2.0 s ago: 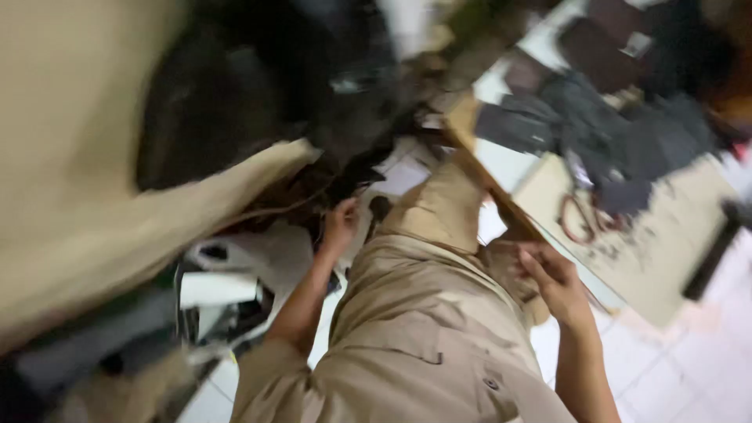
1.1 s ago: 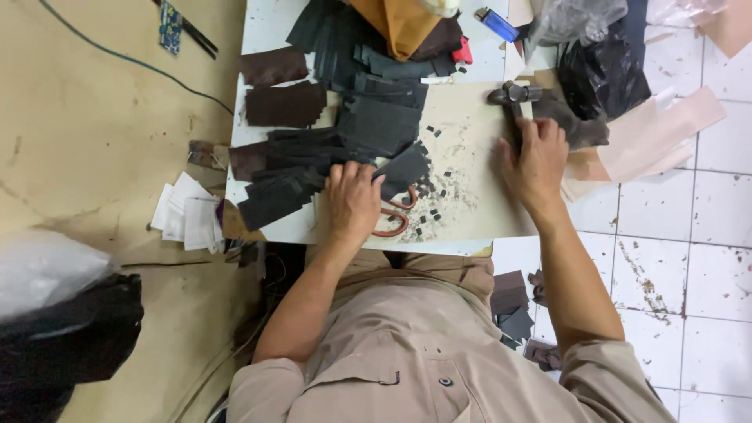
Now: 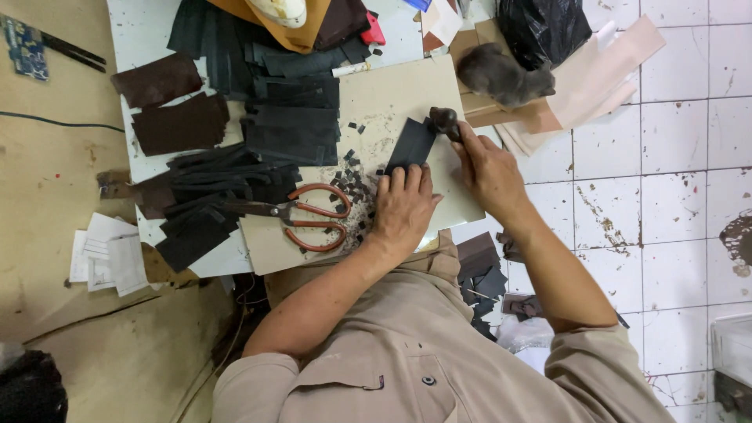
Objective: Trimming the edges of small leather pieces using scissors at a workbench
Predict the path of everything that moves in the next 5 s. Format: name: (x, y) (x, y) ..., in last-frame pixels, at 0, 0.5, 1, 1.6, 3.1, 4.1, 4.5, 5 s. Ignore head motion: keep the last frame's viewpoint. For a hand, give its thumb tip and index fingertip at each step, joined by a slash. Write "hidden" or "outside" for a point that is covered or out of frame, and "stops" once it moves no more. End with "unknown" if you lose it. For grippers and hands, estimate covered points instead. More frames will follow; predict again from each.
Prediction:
ball-peen hammer: (452, 132) (453, 141) (447, 159) (435, 174) (458, 111) (434, 142) stops
black leather piece: (411, 146) (412, 147) (414, 147) (414, 150) (408, 150) (293, 239) (284, 251) (280, 292)
blue lighter: (417, 4) (417, 4) (417, 4) (417, 4) (417, 4) outside outside outside
left hand: (442, 196)/(424, 167) (443, 202)/(423, 175) (441, 210)/(421, 183) (428, 216)/(411, 198) (399, 180)/(395, 163) (274, 244)/(280, 237) (266, 254)/(271, 256) (271, 269)/(275, 264)
right hand: (456, 146)/(457, 123) (457, 157)/(458, 135) (453, 174)/(452, 150) (445, 190)/(441, 169) (457, 130)/(461, 107) outside (385, 14)/(404, 35) (304, 243)/(315, 236)

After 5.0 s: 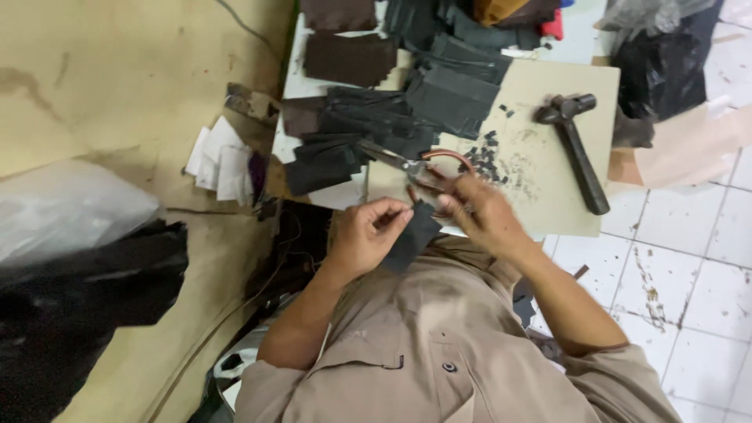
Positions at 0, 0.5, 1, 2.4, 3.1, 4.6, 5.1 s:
red-handled scissors: (418, 173) (449, 182) (520, 194) (523, 215) (481, 199) (505, 252) (549, 184)
black leather piece: (411, 237) (405, 223) (429, 200) (465, 219) (472, 188) (501, 230) (454, 154)
left hand: (405, 215)/(408, 211) (395, 194)/(400, 186) (419, 182)/(419, 178) (460, 191)/(462, 188) (474, 201)/(477, 197) (499, 200)/(508, 183) (436, 117)/(434, 109)
right hand: (437, 201)/(445, 198) (464, 210)/(457, 173) (515, 222)/(524, 183) (527, 233)/(535, 205) (474, 209)/(488, 185) (493, 254)/(494, 252) (531, 192)/(523, 201)

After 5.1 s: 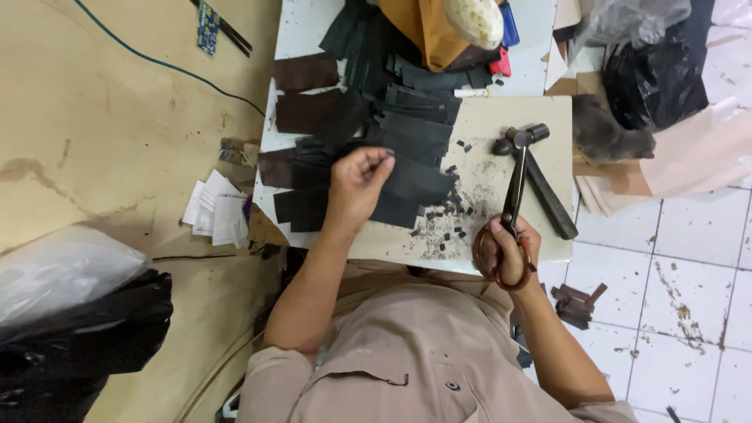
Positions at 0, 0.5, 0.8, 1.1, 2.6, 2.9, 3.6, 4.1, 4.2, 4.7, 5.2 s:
red-handled scissors: (511, 211) (510, 216) (510, 218) (496, 247) (507, 247) (472, 230) (471, 272) (472, 272) (472, 272) (518, 214) (518, 217)
black leather piece: (412, 192) (408, 137) (408, 137) (408, 137) (408, 137) (408, 137) (408, 137) (408, 137) (408, 137) hidden hidden
black leather piece: (390, 202) (390, 202) (401, 214) (414, 222) (440, 249) (445, 233) (444, 258) (445, 257) (446, 257) (419, 141) (411, 137)
left hand: (391, 160)/(390, 152) (405, 182)/(405, 166) (411, 209)/(406, 203) (418, 203)/(417, 196) (436, 222)/(435, 221) (443, 231)/(445, 231) (434, 231)/(443, 197) (439, 233)/(450, 212) (439, 232)/(449, 214) (403, 132)/(401, 126) (307, 124)/(301, 117)
right hand: (492, 222)/(486, 230) (495, 224)/(489, 227) (492, 224)/(487, 230) (479, 261)/(495, 241) (495, 272)/(501, 255) (441, 228)/(454, 218) (456, 285)/(462, 283) (459, 280)/(461, 276) (456, 281)/(458, 277) (498, 224)/(490, 235) (502, 225)/(495, 229)

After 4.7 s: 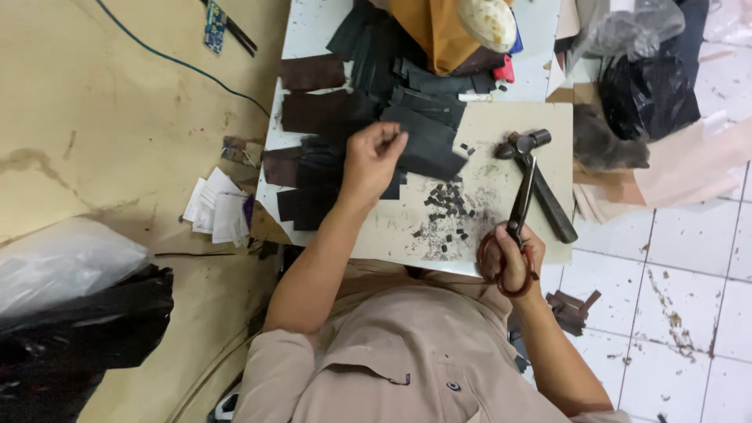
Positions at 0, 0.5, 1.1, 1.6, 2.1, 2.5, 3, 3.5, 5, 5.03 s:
red-handled scissors: (518, 219) (517, 222) (518, 223) (490, 237) (468, 228) (465, 231) (503, 263) (505, 263) (470, 261) (470, 274)
black leather piece: (351, 115) (351, 115) (357, 115) (366, 178) (422, 262) (419, 267) (423, 262) (430, 258) (435, 271) (435, 271)
left hand: (406, 136)/(404, 129) (311, 125)/(306, 118) (351, 149)/(351, 138) (348, 205)/(361, 192) (421, 243)/(422, 239) (428, 238)/(432, 235) (421, 231)/(425, 225) (431, 234)/(432, 236) (429, 237)/(435, 220) (428, 236)/(436, 219)
right hand: (499, 228)/(491, 239) (502, 229)/(495, 233) (502, 230)/(497, 233) (456, 255)/(465, 244) (449, 233)/(450, 239) (446, 238)/(446, 241) (493, 271)/(503, 254) (490, 278)/(504, 248) (458, 272)/(453, 269) (459, 278)/(456, 276)

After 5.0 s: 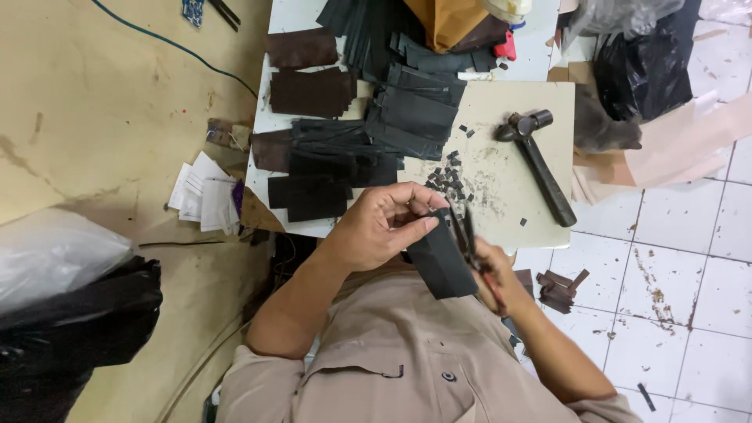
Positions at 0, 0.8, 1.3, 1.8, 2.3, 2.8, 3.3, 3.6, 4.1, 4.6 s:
red-handled scissors: (474, 258) (474, 265) (472, 266) (484, 233) (508, 196) (509, 198) (507, 203) (510, 201) (488, 176) (489, 183)
black leather piece: (442, 257) (443, 258) (449, 252) (442, 232) (421, 118) stops
black leather piece: (317, 200) (317, 200) (317, 200) (317, 200) (317, 200) (317, 200) (320, 201) (321, 201) (368, 230) (360, 228)
left hand: (435, 222)/(442, 203) (439, 225)/(451, 207) (442, 221)/(455, 202) (437, 204)/(441, 196) (401, 85)/(393, 85) (325, 173)/(316, 170) (317, 198)/(312, 186) (316, 202)/(309, 189) (367, 222)/(368, 215) (367, 220)/(365, 206)
right hand: (462, 263)/(459, 261) (461, 270)/(464, 269) (456, 269)/(458, 268) (466, 241)/(466, 245) (494, 203)/(487, 219) (494, 206)/(486, 212) (492, 207)/(487, 210) (499, 207)/(513, 195) (485, 203)/(497, 175) (398, 232)/(406, 192)

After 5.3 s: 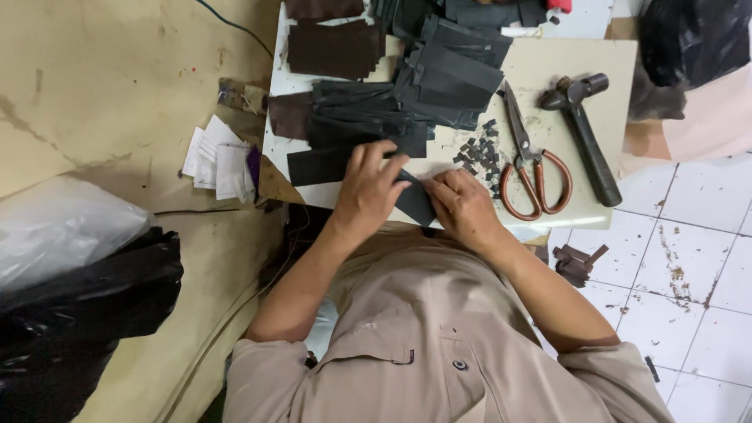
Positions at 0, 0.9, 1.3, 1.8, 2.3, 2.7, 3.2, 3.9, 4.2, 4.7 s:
ball-peen hammer: (586, 135) (586, 135) (586, 135) (586, 135) (578, 110) (651, 127) (598, 136) (584, 138) (589, 116) (587, 111)
black leather piece: (410, 197) (410, 178) (414, 177) (433, 201) (523, 186) (567, 84) (576, 96) stops
left hand: (406, 182)/(406, 159) (429, 205)/(426, 185) (435, 210)/(437, 192) (426, 195)/(417, 186) (507, 181)/(502, 175) (583, 129)/(585, 133) (533, 145)/(545, 136) (538, 157)/(544, 140) stops
right hand: (426, 193)/(422, 183) (447, 208)/(442, 199) (450, 213)/(446, 203) (461, 213)/(454, 203) (568, 127)/(584, 100) (658, 122)/(647, 114) (601, 146)/(608, 127) (587, 150)/(594, 130) (593, 128)/(599, 109) (588, 124)/(597, 108)

